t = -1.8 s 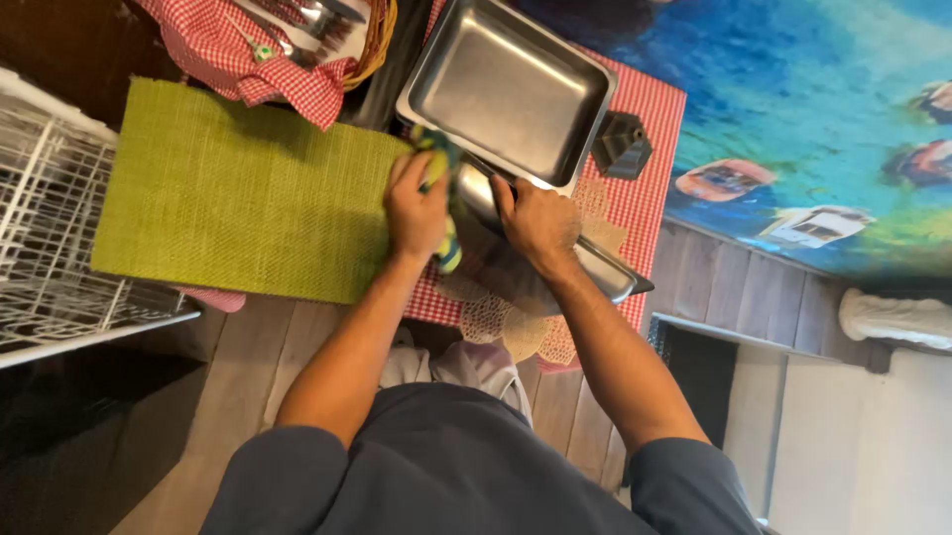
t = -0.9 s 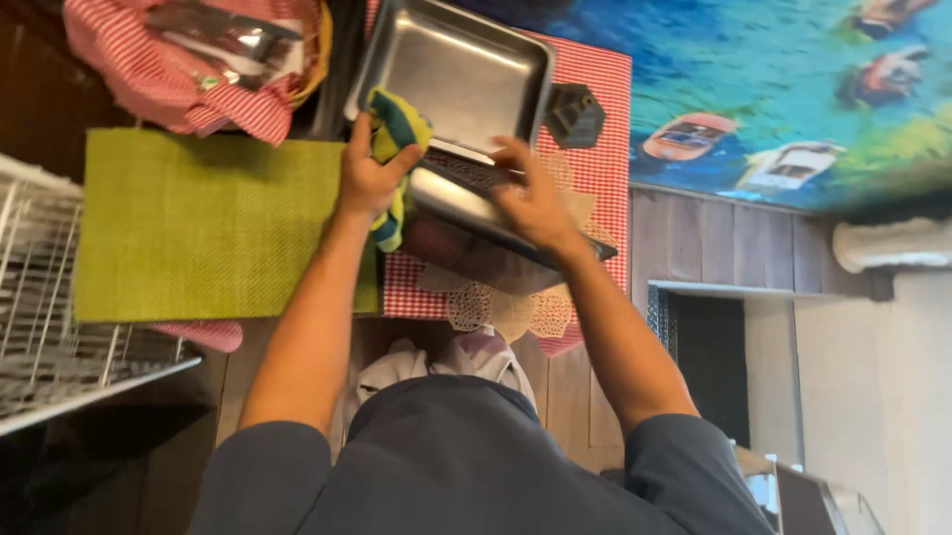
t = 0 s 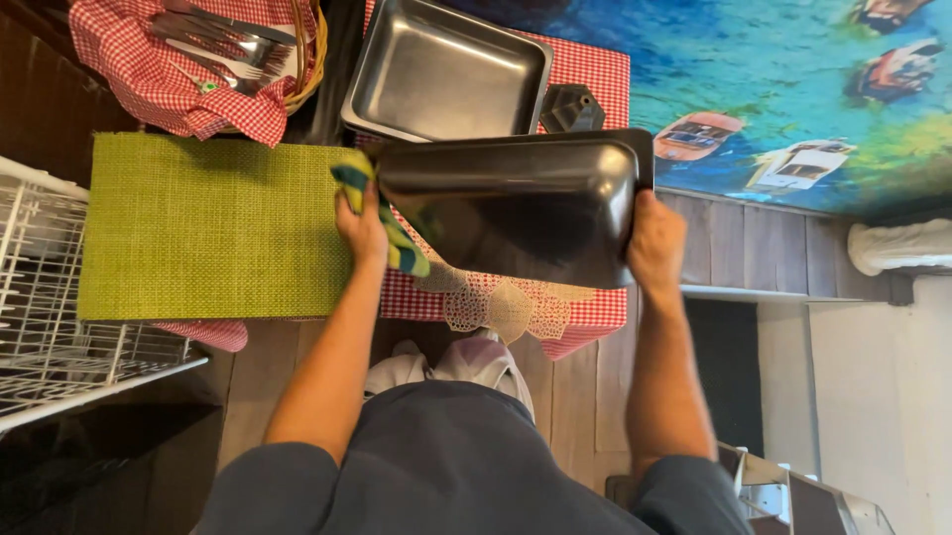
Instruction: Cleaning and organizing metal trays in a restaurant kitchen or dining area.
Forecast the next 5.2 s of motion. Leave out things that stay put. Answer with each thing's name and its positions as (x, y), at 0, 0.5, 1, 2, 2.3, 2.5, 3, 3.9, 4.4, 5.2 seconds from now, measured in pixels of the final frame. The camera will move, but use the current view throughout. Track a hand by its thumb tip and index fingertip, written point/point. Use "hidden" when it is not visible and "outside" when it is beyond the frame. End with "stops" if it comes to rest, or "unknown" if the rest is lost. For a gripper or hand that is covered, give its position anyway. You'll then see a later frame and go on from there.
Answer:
stainless steel tray: (509, 205) (507, 219) (505, 210) (509, 202) (508, 204) (514, 202) (517, 207) (510, 216) (528, 201) (601, 216)
yellow and green striped cloth: (381, 215) (412, 273) (430, 210) (425, 206) (426, 229) (430, 171) (435, 164) (475, 124) (433, 124) (536, 186)
left hand: (370, 185)/(361, 179) (411, 240)/(406, 236) (430, 177)/(426, 169) (424, 192)/(414, 173) (417, 189)/(411, 177) (433, 152)/(427, 134) (433, 141)/(424, 126) (488, 134)/(476, 108) (451, 121)/(443, 104) (537, 180)/(532, 173)
right hand: (650, 193)/(634, 230) (521, 177)/(553, 193) (497, 161)/(519, 171) (501, 141)/(527, 159) (498, 150)/(521, 162) (500, 143)/(525, 160) (500, 143)/(520, 157) (538, 152)/(532, 158) (632, 217)/(598, 210) (655, 191)/(654, 215)

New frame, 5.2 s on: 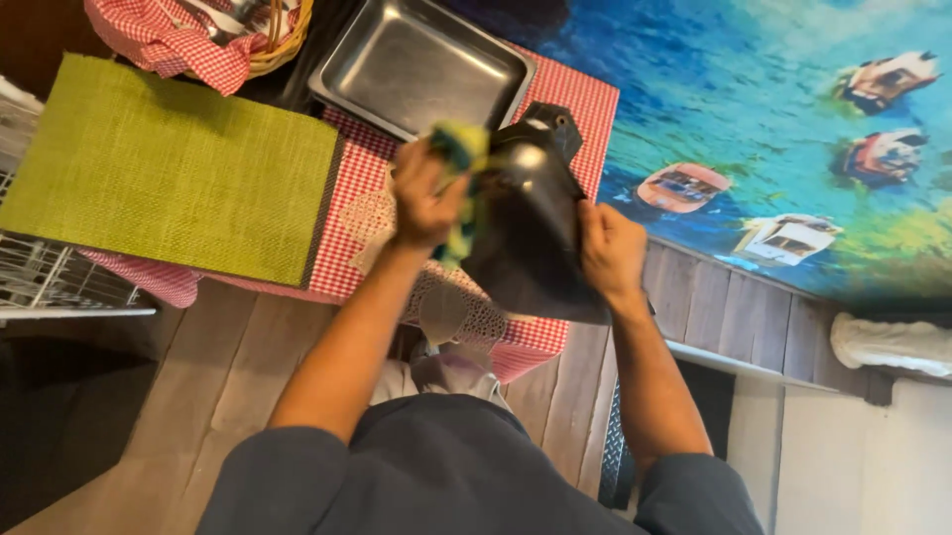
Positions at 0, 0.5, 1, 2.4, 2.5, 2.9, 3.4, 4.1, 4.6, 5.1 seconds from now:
stainless steel tray: (530, 223) (504, 210) (513, 256) (425, 267) (430, 263) (431, 281) (444, 281) (460, 283) (462, 278) (459, 289)
yellow and green striped cloth: (461, 175) (559, 210) (515, 182) (425, 258) (419, 274) (464, 291) (481, 296) (434, 243) (376, 269) (421, 236)
left hand: (462, 170)/(458, 162) (586, 246)/(607, 223) (547, 199)/(513, 112) (465, 300)/(444, 283) (431, 326)/(426, 305) (491, 304)/(481, 285) (509, 323)/(515, 295) (462, 243)/(441, 240) (404, 259)/(381, 246) (465, 235)/(449, 221)
right hand: (584, 206)/(584, 233) (600, 205)/(586, 212) (586, 213)/(579, 242) (521, 278)/(503, 268) (525, 278)/(510, 267) (528, 291)/(503, 282) (533, 289)/(508, 277) (543, 288)/(515, 282) (549, 290)/(519, 286) (549, 294)/(520, 289)

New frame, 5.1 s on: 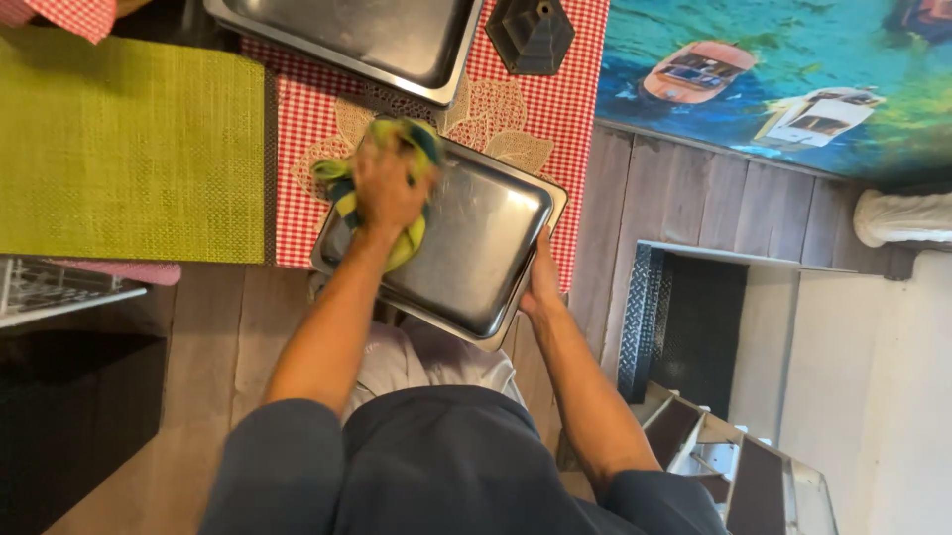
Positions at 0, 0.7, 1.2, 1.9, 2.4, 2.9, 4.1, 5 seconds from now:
stainless steel tray: (443, 235) (436, 235) (441, 228) (433, 227) (441, 236) (495, 234) (476, 144) (407, 148)
yellow and green striped cloth: (387, 181) (466, 236) (398, 241) (423, 213) (311, 190) (308, 230) (397, 153) (412, 179)
left hand: (438, 174)/(418, 158) (535, 283)/(538, 247) (452, 259)/(426, 198) (520, 272)/(518, 245) (311, 146)/(307, 153) (271, 273)/(275, 183) (430, 148)/(408, 154) (423, 218)/(411, 195)
right hand: (545, 228)/(512, 225) (546, 239)/(516, 227) (542, 226)/(509, 222) (537, 222)/(503, 218) (549, 229)/(511, 227) (627, 185)/(609, 165) (566, 203)/(549, 191) (499, 210)/(484, 200)

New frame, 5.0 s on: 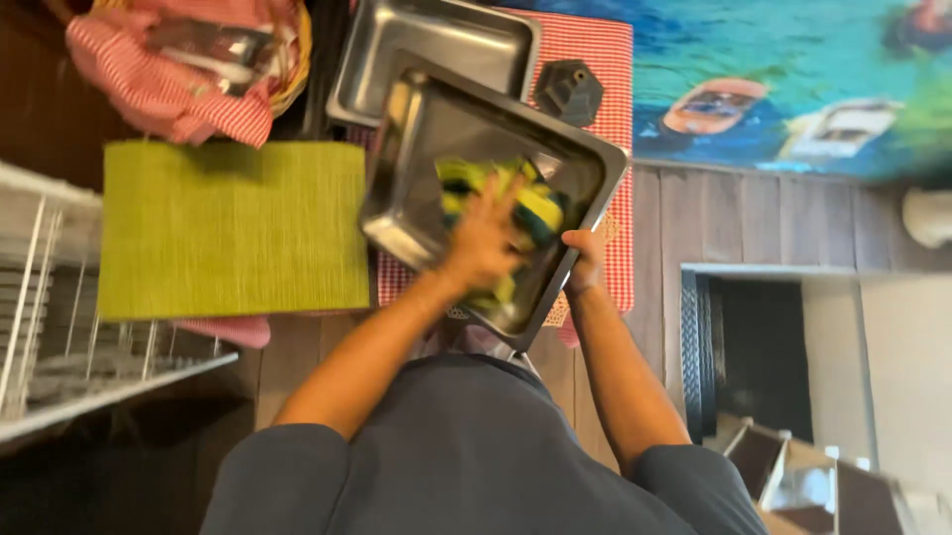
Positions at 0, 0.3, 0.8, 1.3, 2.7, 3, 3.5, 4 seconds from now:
stainless steel tray: (491, 193) (482, 179) (478, 202) (479, 178) (617, 337) (639, 490) outside outside
yellow and green striped cloth: (503, 215) (487, 224) (433, 141) (453, 243) (380, 222) (380, 222) hidden hidden
left hand: (515, 246)/(502, 229) (503, 270)/(506, 244) (455, 159)/(445, 105) (448, 288)/(465, 267) (453, 309)/(460, 303) (551, 472)/(572, 438) outside outside
right hand: (573, 234)/(558, 228) (553, 247)/(546, 236) (553, 264)/(541, 241) (550, 255)/(539, 253) (653, 455)/(661, 423) outside outside outside

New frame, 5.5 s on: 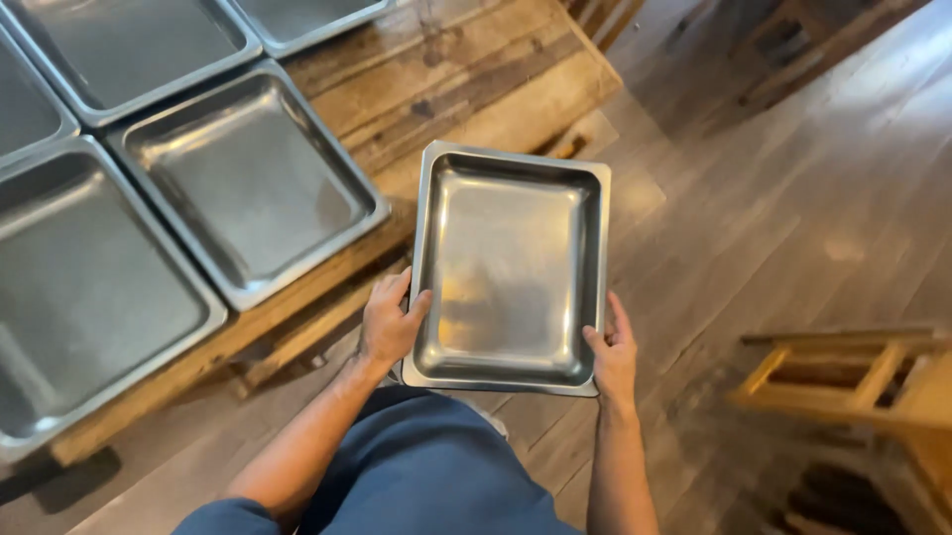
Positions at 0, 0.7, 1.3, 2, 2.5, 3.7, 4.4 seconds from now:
stainless steel tray: (509, 267) (423, 84) (398, 91) (401, 82) (400, 103) hidden hidden
left hand: (429, 295)/(416, 266) (382, 148)/(355, 115) (363, 155)/(330, 127) (376, 148)/(345, 127) (378, 324)/(371, 314) outside outside
right hand: (585, 327)/(605, 294) (505, 106)/(498, 76) (467, 114)/(462, 86) (476, 120)/(466, 99) (483, 163)/(484, 127) outside outside

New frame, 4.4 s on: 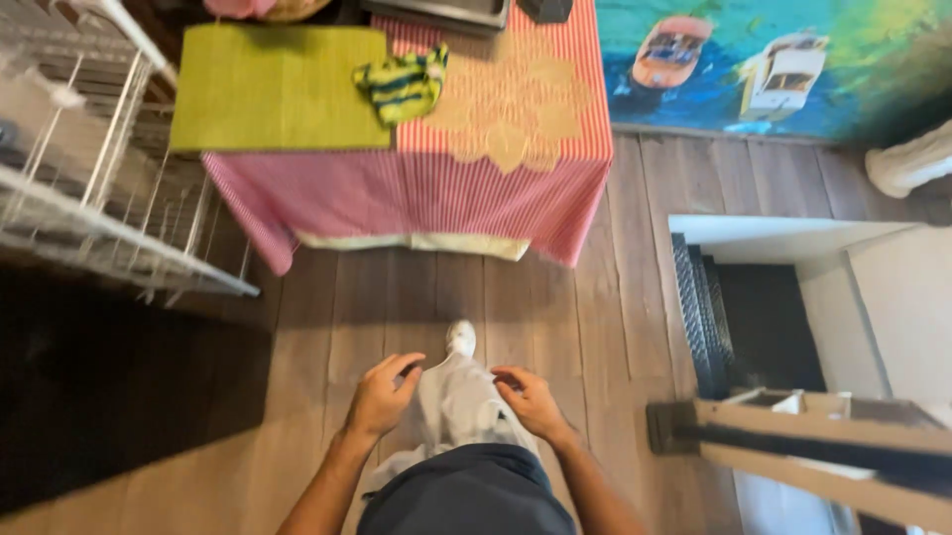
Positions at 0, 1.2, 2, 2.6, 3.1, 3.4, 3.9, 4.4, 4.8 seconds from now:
yellow and green striped cloth: (403, 85) (403, 85) (403, 85) (403, 85) (410, 78) (413, 49) (445, 97) (453, 56) (491, 98)
stainless steel tray: (443, 12) outside outside outside (560, 17) outside outside outside outside
left hand: (417, 371)/(420, 357) (454, 40)/(457, 42) outside (464, 23)/outside (414, 89)/(422, 66) (393, 31)/(416, 24) (425, 76)/(421, 76) (437, 51)/(425, 31) (499, 134)/(496, 117)
right hand: (499, 386)/(495, 372) (494, 111)/(493, 110) (539, 6)/(527, 19) (623, 41)/(620, 45) (625, 90)/(633, 90) (621, 80)/(630, 72) (586, 52)/(598, 33) (569, 32)/(585, 5) (562, 34)/(577, 14)

